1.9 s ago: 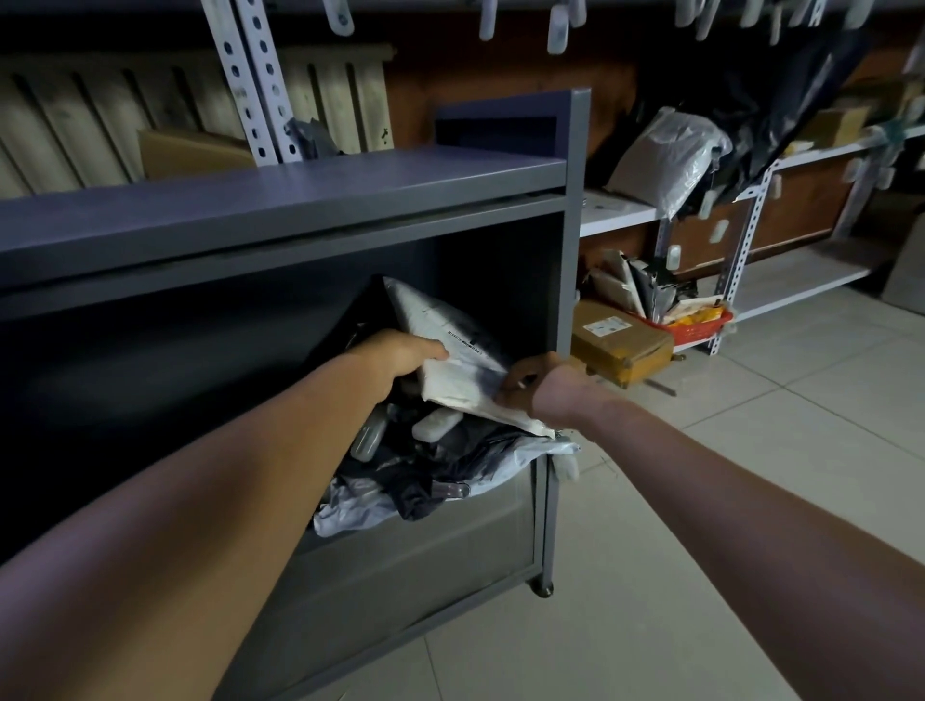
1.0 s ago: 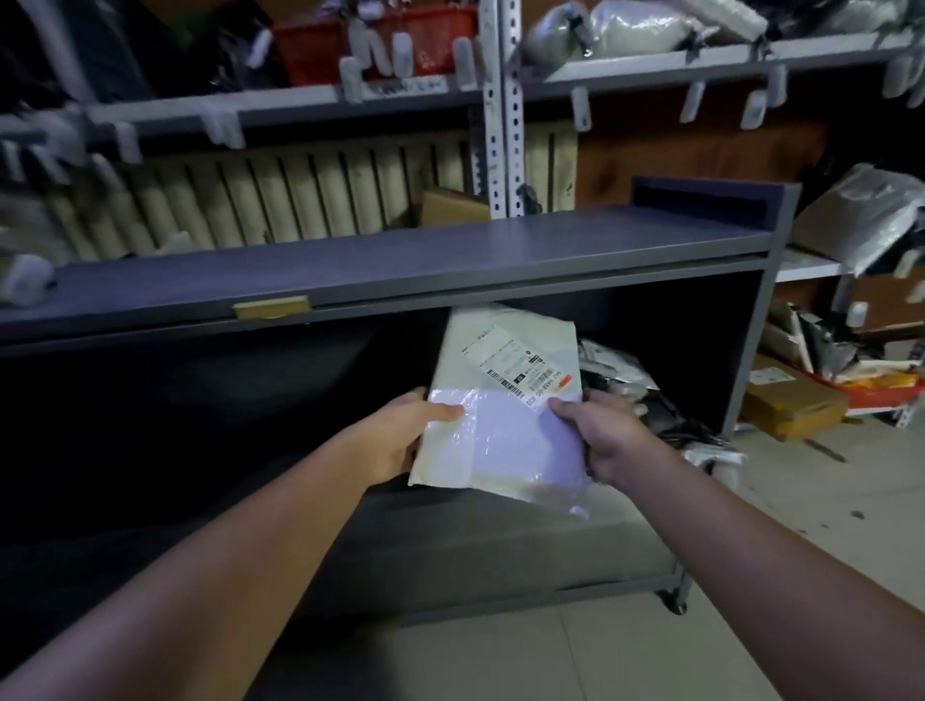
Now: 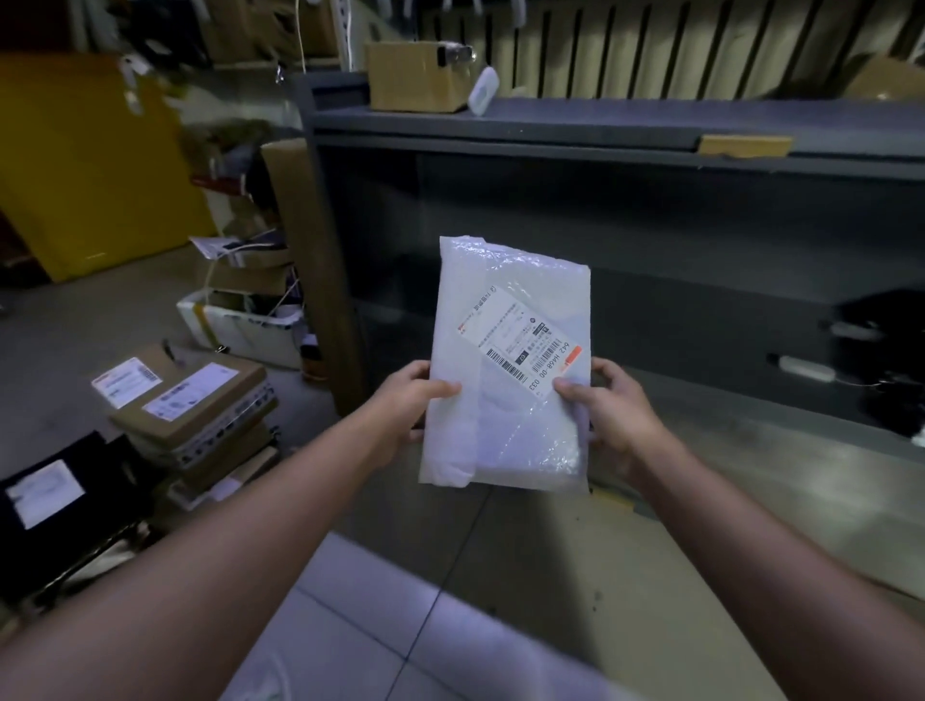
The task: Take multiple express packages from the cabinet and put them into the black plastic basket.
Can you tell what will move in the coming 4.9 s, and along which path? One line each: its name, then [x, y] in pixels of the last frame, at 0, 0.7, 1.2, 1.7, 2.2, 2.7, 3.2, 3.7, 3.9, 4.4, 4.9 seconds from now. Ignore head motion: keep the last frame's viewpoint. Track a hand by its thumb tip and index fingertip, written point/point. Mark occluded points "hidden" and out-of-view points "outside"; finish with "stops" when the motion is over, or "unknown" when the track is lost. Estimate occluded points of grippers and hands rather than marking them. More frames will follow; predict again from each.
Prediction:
large white padded mailer: [510, 366] [499, 364] [511, 372] [504, 332] [501, 314] [462, 309] [457, 315] [463, 276] [482, 256] [465, 298] [491, 336]
left hand: [459, 386]/[455, 373] [431, 381]/[436, 327] [454, 387]/[462, 334] [447, 329]/[458, 307] [454, 301]/[454, 293] [413, 283]/[416, 287] [411, 284]/[415, 294] [400, 282]/[409, 288] [412, 294]/[416, 310] [411, 289]/[405, 289] [445, 298]/[443, 289]
right hand: [556, 384]/[563, 367] [547, 366]/[552, 358] [562, 363]/[580, 340] [559, 307]/[553, 312] [549, 290]/[546, 299] [547, 400]/[520, 319] [546, 363]/[513, 309] [520, 315]/[518, 302] [516, 298]/[511, 289] [519, 293]/[515, 303] [521, 329]/[526, 313]

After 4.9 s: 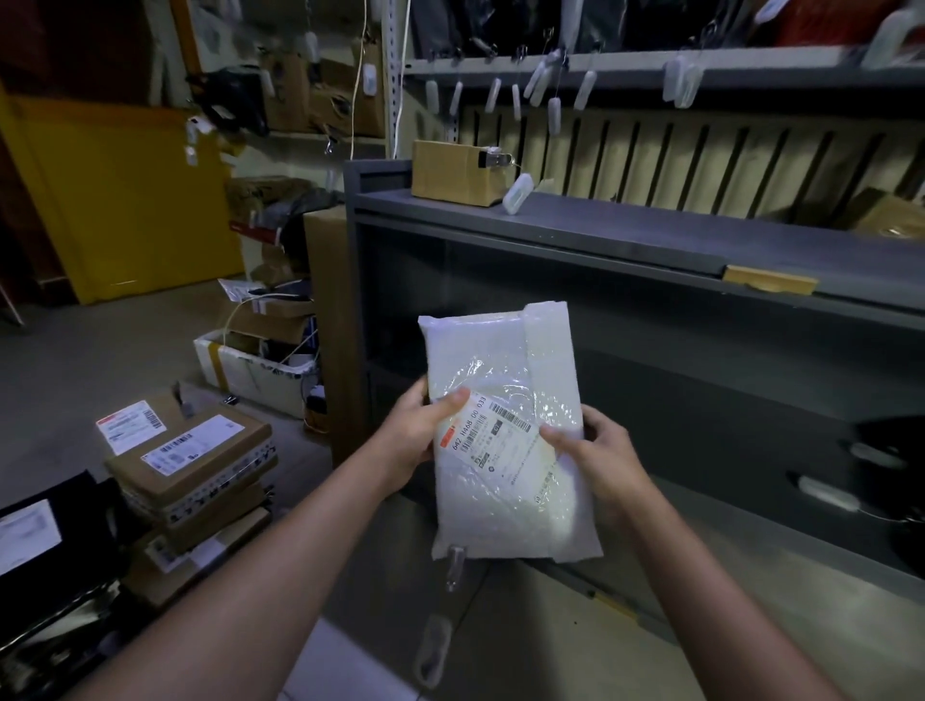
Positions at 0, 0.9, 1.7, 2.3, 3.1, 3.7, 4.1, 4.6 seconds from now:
large white padded mailer: [509, 434] [499, 421] [497, 424] [462, 441] [353, 441] [187, 435] [39, 467] outside
left hand: [466, 392]/[464, 379] [452, 416]/[453, 377] [433, 405]/[436, 369] [398, 375]/[404, 385] [295, 437]/[289, 412] [116, 443]/[113, 415] outside outside
right hand: [540, 431]/[546, 413] [552, 435]/[549, 398] [547, 428]/[529, 420] [513, 430]/[508, 410] [412, 429]/[411, 415] [256, 413]/[263, 398] [123, 435]/[138, 419] [41, 470]/[42, 456]

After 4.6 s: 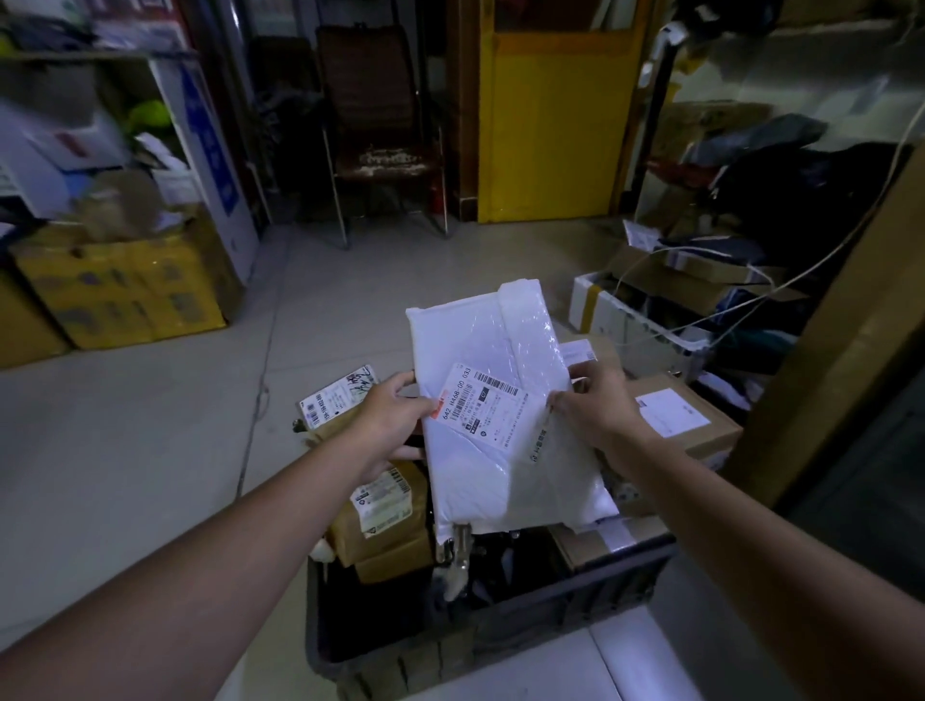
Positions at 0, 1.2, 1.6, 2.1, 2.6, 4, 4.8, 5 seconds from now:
large white padded mailer: [502, 412] [482, 437] [486, 445] [488, 451] [488, 456] stops
left hand: [439, 402]/[431, 377] [432, 423]/[429, 413] [432, 432]/[435, 426] [433, 440]/[435, 437] [440, 442]/[432, 437] [323, 455]/[309, 467] [333, 460]/[338, 464] [331, 454]/[336, 467]
right hand: [551, 398]/[550, 381] [524, 415]/[520, 417] [523, 421]/[521, 423] [525, 429]/[522, 429] [526, 434]/[527, 428] [521, 419]/[526, 419] [407, 466]/[413, 468] [406, 466]/[406, 471]

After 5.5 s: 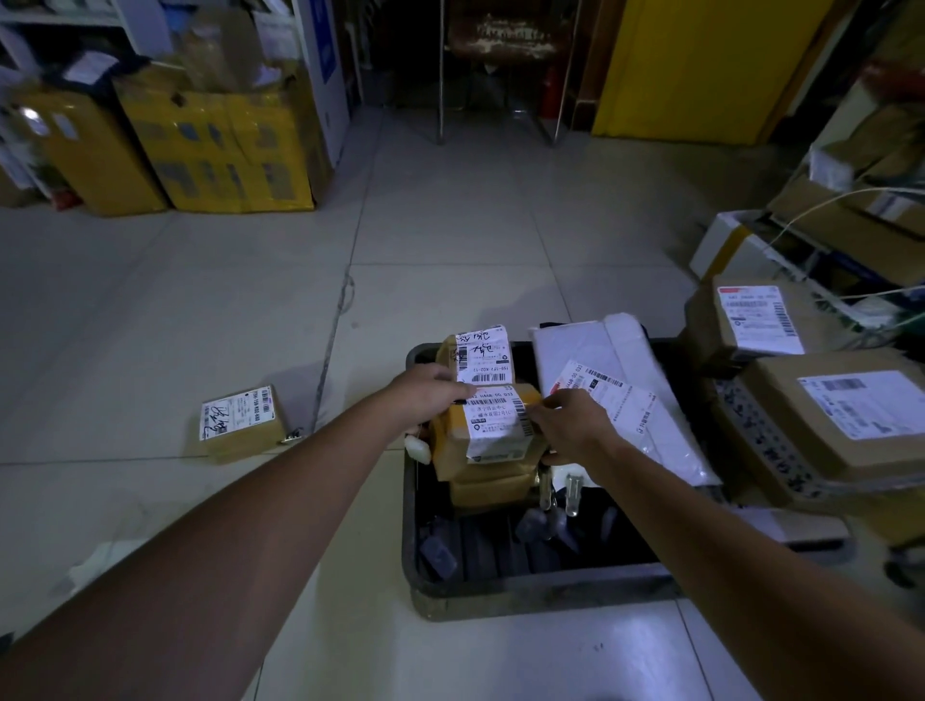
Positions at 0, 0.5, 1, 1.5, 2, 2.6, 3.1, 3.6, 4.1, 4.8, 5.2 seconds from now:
left hand: [476, 385]/[467, 379] [523, 351]/[503, 338] outside unknown
right hand: [533, 407]/[531, 416] [614, 383]/[625, 373] outside unknown

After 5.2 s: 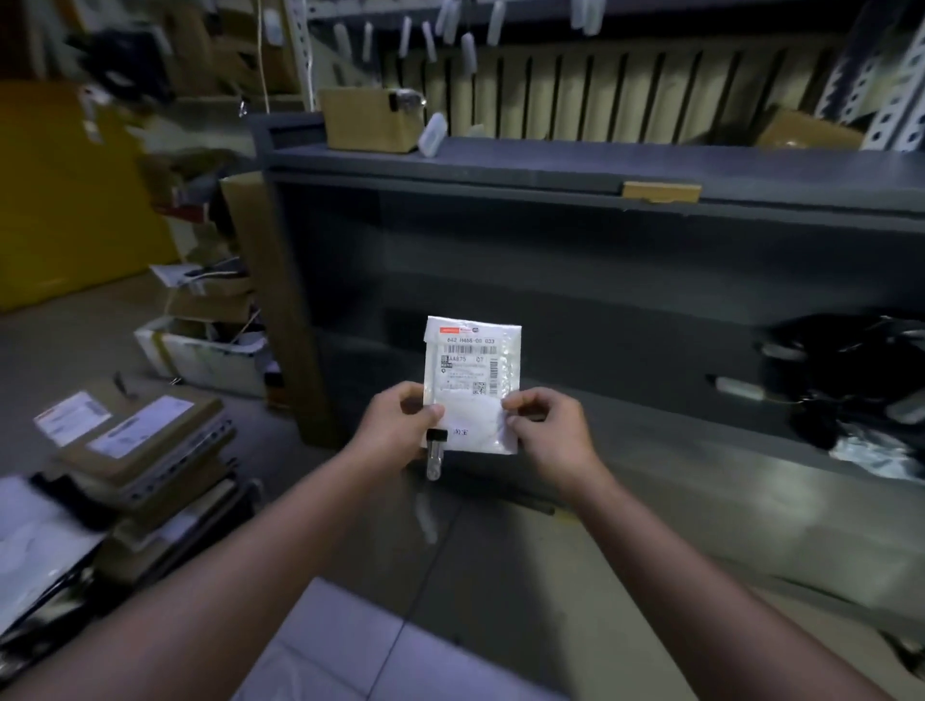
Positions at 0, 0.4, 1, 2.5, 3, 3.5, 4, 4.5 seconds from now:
small white envelope with clip: [473, 384] [438, 396] [443, 392] [448, 418] [440, 413] [436, 400] [435, 383] [321, 367]
left hand: [439, 407]/[441, 400] [401, 412]/[405, 397] [407, 404]/[401, 383] [414, 384]/[422, 390] [414, 397]/[421, 399] [384, 380]/[416, 401] [396, 396]/[402, 390] [276, 380]/[277, 372]
right hand: [518, 423]/[507, 412] [486, 433]/[465, 417] [477, 427]/[468, 386] [476, 397]/[470, 402] [493, 397]/[475, 376] [470, 386]/[467, 392] [466, 393]/[462, 385] [351, 366]/[349, 354]

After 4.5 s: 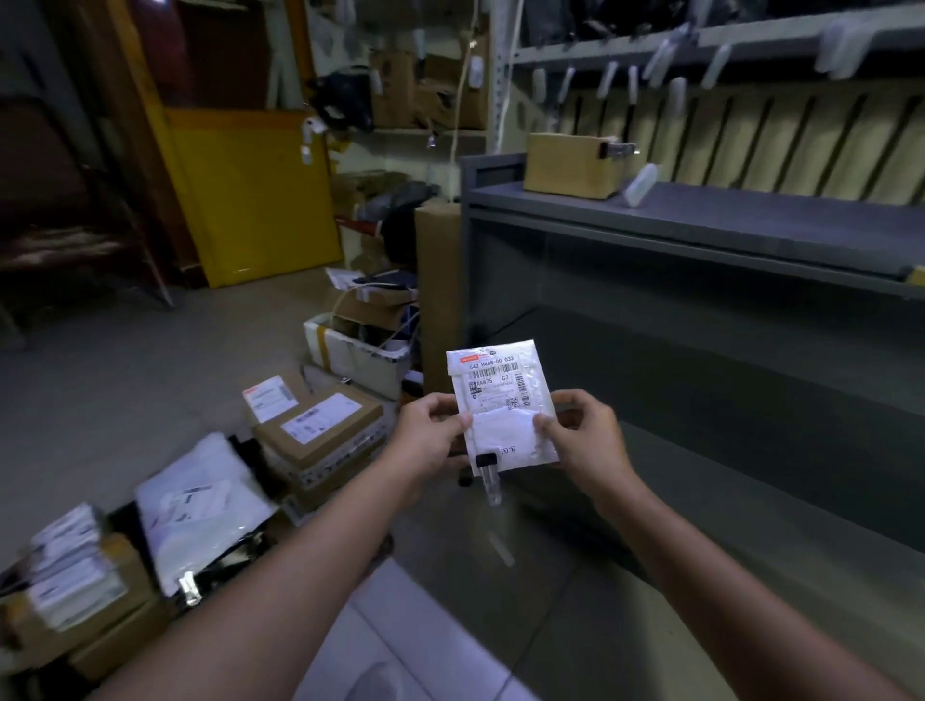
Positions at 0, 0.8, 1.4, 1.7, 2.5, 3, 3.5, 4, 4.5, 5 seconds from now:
small white envelope with clip: [502, 406] [204, 445] [201, 477] [207, 486] [209, 493] [204, 513] [204, 513] hidden hidden hidden
left hand: [467, 415]/[470, 407] [159, 461]/[162, 457] [158, 494]/[162, 490] [164, 498]/[164, 497] [164, 499]/[158, 513] [147, 475]/[135, 479] [272, 413]/[266, 401] [640, 414]/[619, 393] outside outside
right hand: [538, 415]/[540, 402] [220, 433]/[228, 419] [211, 466]/[220, 452] [212, 472]/[224, 459] [215, 469]/[226, 473] [184, 454]/[201, 448] [339, 394]/[358, 397] [757, 450]/[768, 431] outside outside

